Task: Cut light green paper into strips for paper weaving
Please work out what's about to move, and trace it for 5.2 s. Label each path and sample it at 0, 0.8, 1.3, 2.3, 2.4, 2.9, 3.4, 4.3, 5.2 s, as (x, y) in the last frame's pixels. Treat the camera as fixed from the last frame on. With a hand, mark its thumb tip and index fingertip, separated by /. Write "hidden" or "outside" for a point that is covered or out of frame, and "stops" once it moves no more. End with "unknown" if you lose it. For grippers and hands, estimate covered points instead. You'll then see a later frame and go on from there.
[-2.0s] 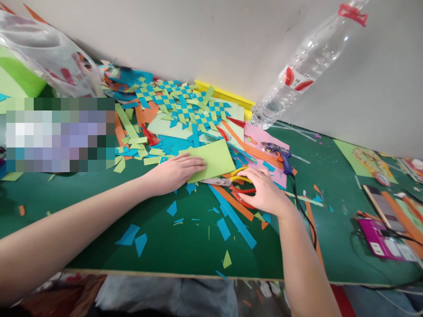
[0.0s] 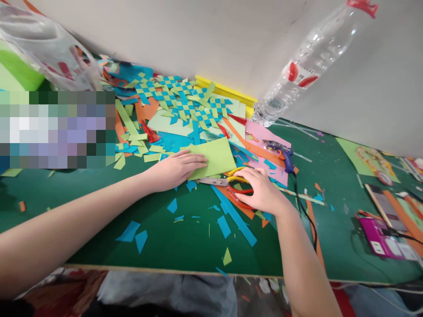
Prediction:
scissors with red and yellow handles: (229, 182) (229, 183) (230, 181) (226, 183) (225, 183) (227, 185) (225, 184) (224, 186) (240, 168)
right hand: (235, 192)/(233, 179) (236, 193)/(234, 179) (237, 191)/(236, 177) (233, 192)/(232, 179) (232, 191)/(231, 178) (234, 194)/(231, 181) (232, 194)/(231, 179) (233, 197)/(229, 182) (245, 179)/(247, 165)

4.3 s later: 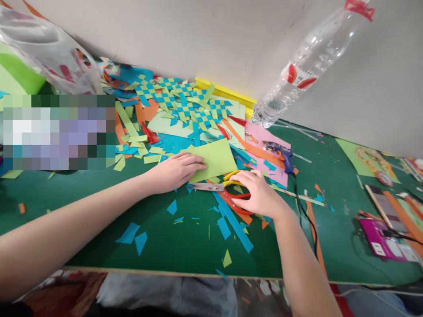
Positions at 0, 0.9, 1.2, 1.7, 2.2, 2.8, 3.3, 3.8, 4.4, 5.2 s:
scissors with red and yellow handles: (224, 188) (240, 169) stops
light green paper sheet: (211, 160) (210, 161) (210, 160) (208, 167) (208, 167) (208, 166) (209, 166) (209, 166) (207, 163) (196, 134)
light green paper sheet: hidden hidden hidden hidden hidden hidden hidden hidden (204, 179) (202, 170)
left hand: (196, 172)/(207, 169) (196, 173)/(207, 169) (198, 176)/(208, 169) (197, 173)/(207, 169) (199, 184)/(211, 171) (199, 186)/(211, 171) (200, 186)/(210, 171) (199, 184)/(211, 172) (196, 173)/(208, 168) (176, 138)/(181, 132)
right hand: (233, 198)/(229, 183) (245, 180)/(247, 166) (243, 177)/(246, 165) stops

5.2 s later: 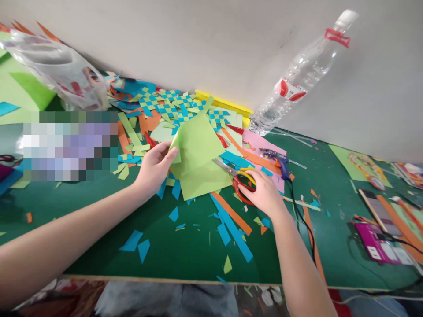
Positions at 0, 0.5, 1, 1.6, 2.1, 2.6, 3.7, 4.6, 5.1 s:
scissors with red and yellow handles: (236, 175) (237, 176) (237, 177) (247, 183) stops
light green paper sheet: (197, 144) (201, 156) (200, 156) (190, 146) (200, 151) (214, 164) (213, 171) (213, 173) (215, 178)
left hand: (178, 148)/(182, 142) (188, 155)/(191, 147) (184, 153)/(189, 145) (171, 145)/(172, 135) (183, 155)/(184, 140) (198, 180)/(203, 160) (204, 192)/(203, 165) (204, 195)/(202, 178) (202, 198)/(204, 180)
right hand: (241, 184)/(243, 173) (244, 180)/(246, 173) (239, 179)/(237, 178) (201, 193)/(203, 192) (207, 192)/(204, 182) (213, 188)/(210, 184) (210, 189)/(210, 197) (211, 188)/(212, 197) (204, 193)/(207, 198)

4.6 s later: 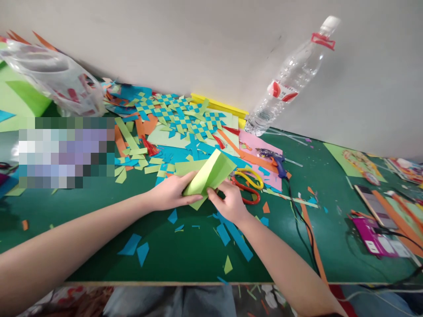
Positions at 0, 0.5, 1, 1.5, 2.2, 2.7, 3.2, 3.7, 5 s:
light green paper sheet: (211, 174) (213, 178) (213, 178) (215, 177) (215, 173) (213, 168) stops
left hand: (202, 196)/(200, 179) (200, 200)/(202, 181) (199, 187)/(203, 184) (200, 188)/(195, 192) (202, 189)/(196, 193) (201, 182)/(190, 191) (202, 181)/(193, 191) (202, 181)/(191, 192) (201, 181)/(199, 189)
right hand: (209, 189)/(210, 198) (202, 194)/(205, 199) (204, 192)/(207, 199) (206, 191)/(206, 195) (207, 188)/(209, 195) (205, 188)/(208, 195) (206, 185)/(210, 195) (207, 185)/(210, 195) (208, 182)/(211, 194)

